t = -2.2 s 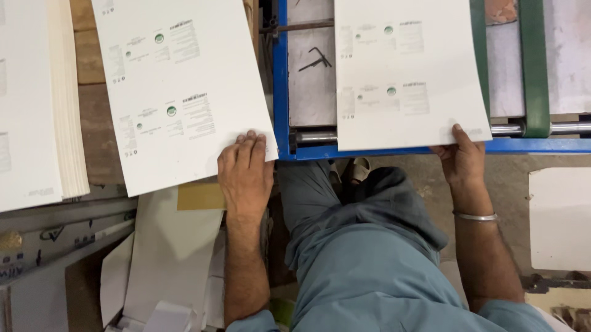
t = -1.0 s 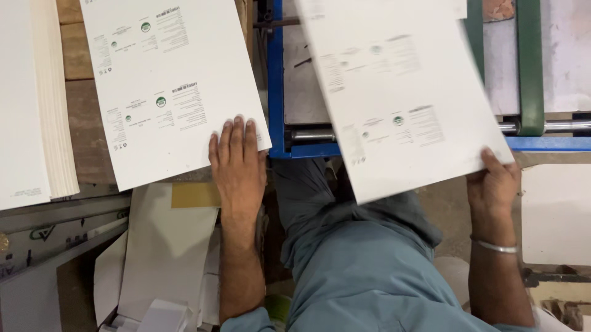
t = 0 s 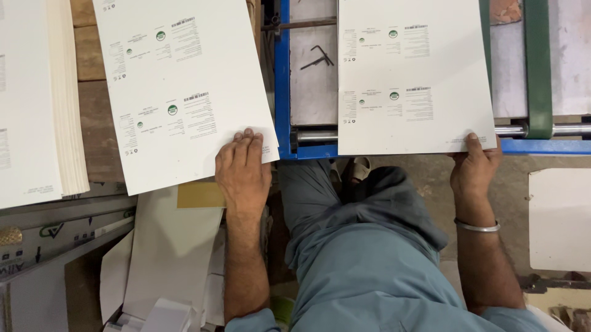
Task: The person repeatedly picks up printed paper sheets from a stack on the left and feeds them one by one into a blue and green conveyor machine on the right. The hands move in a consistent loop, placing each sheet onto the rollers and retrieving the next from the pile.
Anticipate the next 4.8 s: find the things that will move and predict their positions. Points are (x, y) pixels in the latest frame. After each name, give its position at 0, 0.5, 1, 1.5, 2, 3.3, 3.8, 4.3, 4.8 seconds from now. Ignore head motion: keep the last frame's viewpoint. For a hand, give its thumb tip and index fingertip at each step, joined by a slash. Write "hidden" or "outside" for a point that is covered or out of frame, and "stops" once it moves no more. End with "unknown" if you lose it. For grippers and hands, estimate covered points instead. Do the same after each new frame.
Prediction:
printed white paper sheet: (413, 74) (408, 46) (392, 21) hidden hidden hidden hidden hidden hidden
printed white paper sheet: (185, 85) (185, 85) (169, 95) (291, 81) (407, 89) (419, 17) hidden hidden hidden
printed white paper sheet: hidden hidden hidden (164, 81) (164, 81) (184, 65) (292, 67) (420, 76) (410, 49)
left hand: (263, 156)/(258, 135) (263, 160)/(256, 141) (245, 158)/(238, 139) (357, 171)/(347, 141) (252, 150)/(241, 127) (254, 155)/(247, 132) (365, 163)/(350, 132) (260, 146)/(253, 126) (263, 157)/(256, 135)
right hand: (472, 133)/(475, 122) (465, 69)/(465, 59) (381, 120)/(369, 115) (366, 140)/(361, 130) (464, 155)/(468, 142) (447, 54)/(434, 54) (372, 126)/(372, 104) (473, 139)/(491, 123) (452, 90)/(452, 83)

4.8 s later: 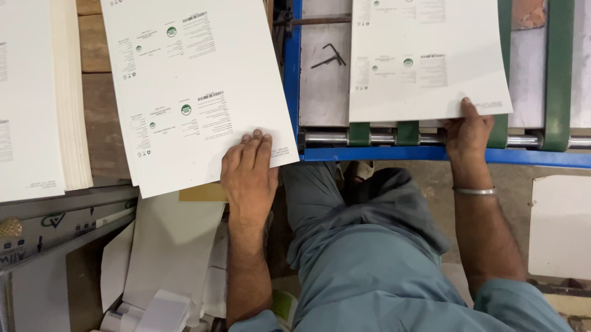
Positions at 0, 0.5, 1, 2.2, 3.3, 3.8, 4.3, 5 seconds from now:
printed white paper sheet: (428, 57) (423, 20) (423, 20) hidden hidden hidden hidden hidden
printed white paper sheet: (199, 88) (229, 105) (261, 103) (426, 70) (444, 4) hidden hidden hidden
printed white paper sheet: hidden (140, 106) (140, 106) (176, 76) (320, 88) (426, 93) (432, 68) (422, 21)
printed white paper sheet: hidden hidden hidden hidden (192, 78) (192, 78) (192, 78) (209, 95)
left hand: (273, 159)/(267, 137) (307, 178)/(306, 155) (368, 199)/(356, 162) (269, 145)/(260, 131) (357, 183)/(341, 150) (268, 145)/(263, 131) (272, 148)/(269, 140) (281, 154)/(281, 138)
right hand: (466, 100)/(467, 92) (375, 164)/(361, 145) (377, 205)/(355, 167) (475, 123)/(487, 115) (405, 131)/(405, 113) (472, 174)/(477, 164) (483, 118)/(497, 110) (394, 147)/(381, 138)

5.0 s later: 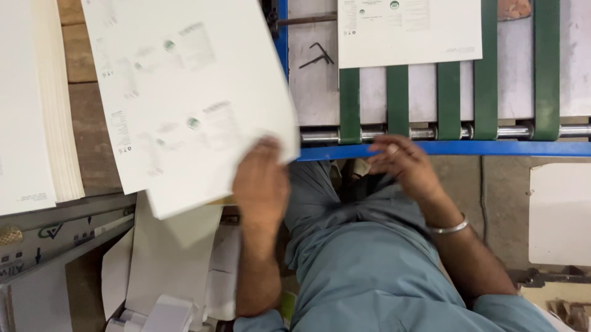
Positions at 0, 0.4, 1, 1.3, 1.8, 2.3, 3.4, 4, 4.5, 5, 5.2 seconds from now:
printed white paper sheet: (201, 100) (260, 105) (446, 93) (426, 92) (426, 57) (423, 19) hidden hidden hidden hidden hidden
printed white paper sheet: (118, 138) (118, 138) (118, 138) (118, 138) (118, 138) (118, 138) (420, 78) (414, 46) (421, 25) (421, 25) hidden
printed white paper sheet: hidden hidden hidden hidden hidden hidden (177, 72) (185, 78) (283, 84) (436, 76) (432, 94)
left hand: (276, 156)/(275, 140) (361, 190)/(353, 162) (261, 154)/(248, 129) (256, 153)/(251, 136) (255, 157)/(251, 139) (262, 160)/(253, 142) (262, 152)/(251, 124) (264, 159)/(253, 132) (353, 175)/(350, 146) (268, 147)/(256, 120) (264, 145)/(260, 124)
right hand: (390, 146)/(377, 137) (365, 152)/(351, 147) (514, 163)/(522, 147) (492, 171)/(497, 160) (490, 101)/(506, 90) (493, 17)/(513, 15) (467, 143)/(482, 128) (442, 107)/(433, 104) (359, 167)/(350, 146) (482, 137)/(493, 124) (474, 174)/(482, 164)

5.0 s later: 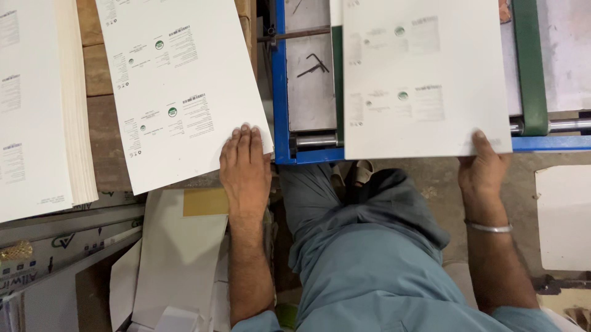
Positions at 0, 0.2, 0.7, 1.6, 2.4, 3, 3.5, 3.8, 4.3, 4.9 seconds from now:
printed white paper sheet: (425, 77) (423, 93) (408, 86) (389, 36) hidden hidden hidden hidden hidden hidden
printed white paper sheet: (183, 85) (183, 85) (183, 85) (251, 107) (419, 97) (399, 78) (400, 46) (400, 46) (400, 46) hidden
printed white paper sheet: hidden hidden hidden (183, 91) (183, 91) (183, 91) (181, 93) (275, 100) (418, 89) (405, 93)
left hand: (268, 154)/(254, 129) (264, 152)/(258, 133) (261, 157)/(258, 139) (354, 183)/(344, 157) (252, 156)/(251, 134) (256, 157)/(250, 137) (240, 158)/(238, 133) (350, 179)/(350, 153) (268, 151)/(258, 125) (259, 153)/(254, 136)
right hand: (476, 132)/(486, 118) (473, 169)/(480, 159) (459, 147)/(466, 137) (357, 164)/(345, 150) (496, 178)/(498, 171) (465, 132)/(467, 125) (410, 154)/(398, 147) (360, 182)/(348, 166) (471, 159)/(475, 150) (464, 163)/(469, 152)

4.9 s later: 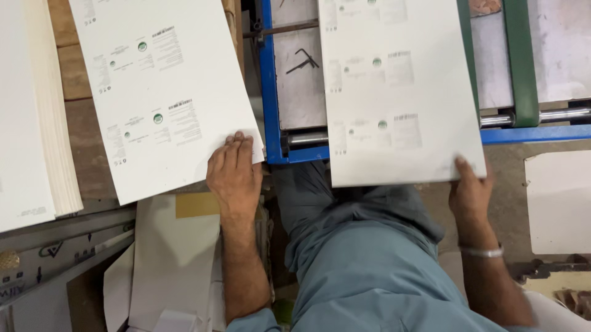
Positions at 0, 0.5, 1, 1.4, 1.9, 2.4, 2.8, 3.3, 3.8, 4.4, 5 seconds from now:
printed white paper sheet: (400, 90) (405, 74) (394, 34) (384, 12) hidden hidden hidden hidden hidden hidden hidden
printed white paper sheet: (166, 92) (166, 92) (166, 92) (148, 72) (344, 71) (401, 82) (388, 54) (381, 17) (381, 17) hidden hidden
printed white paper sheet: hidden hidden hidden hidden (167, 85) (167, 85) (167, 85) (158, 91) (308, 83) (395, 96) (395, 63)
left hand: (253, 155)/(248, 138) (253, 157)/(248, 140) (257, 166)/(250, 143) (215, 155)/(208, 132) (279, 153)/(251, 128) (247, 148)/(241, 132) (249, 156)/(240, 136) (224, 151)/(220, 130) (312, 166)/(293, 139) (237, 151)/(233, 134) (247, 158)/(241, 139)
right hand: (459, 160)/(464, 149) (469, 134)/(474, 119) (445, 48)/(449, 41) (380, 111)/(370, 103) (427, 109)/(434, 91) (453, 157)/(459, 146) (439, 97)/(437, 91) (381, 145)/(368, 137) (409, 133)/(406, 123) (463, 176)/(467, 163) (447, 118)/(439, 113)

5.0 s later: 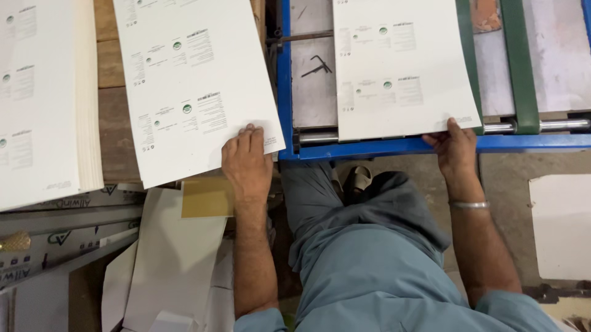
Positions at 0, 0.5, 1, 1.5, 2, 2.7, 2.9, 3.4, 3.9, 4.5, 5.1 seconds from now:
printed white paper sheet: (404, 66) (373, 41) (373, 41) hidden hidden hidden hidden hidden hidden hidden hidden
printed white paper sheet: (197, 85) (192, 98) (353, 88) (408, 108) (398, 82) (380, 43) (380, 43) (380, 43) hidden hidden hidden
printed white paper sheet: hidden (185, 80) (185, 80) (185, 80) (185, 80) (245, 99) (285, 95) (416, 88) (399, 93) (379, 52) (379, 52)
printed white paper sheet: hidden hidden hidden hidden hidden (136, 110) (136, 110) (136, 110) (136, 110) (181, 90) (256, 132)
left hand: (263, 147)/(259, 128) (271, 153)/(268, 137) (308, 159)/(287, 134) (259, 140)/(252, 122) (259, 146)/(253, 127) (325, 165)/(318, 140) (354, 176)/(341, 147) (257, 140)/(250, 123) (250, 143)/(248, 126) (257, 145)/(252, 124) (362, 172)/(360, 156)
right hand: (452, 119)/(444, 115) (386, 158)/(373, 148) (438, 134)/(438, 123) (470, 191)/(472, 182) (460, 134)/(464, 123) (360, 172)/(345, 160) (375, 140)/(370, 127) (476, 153)/(485, 141) (456, 174)/(460, 164) (437, 130)/(425, 126) (376, 147)/(364, 138)

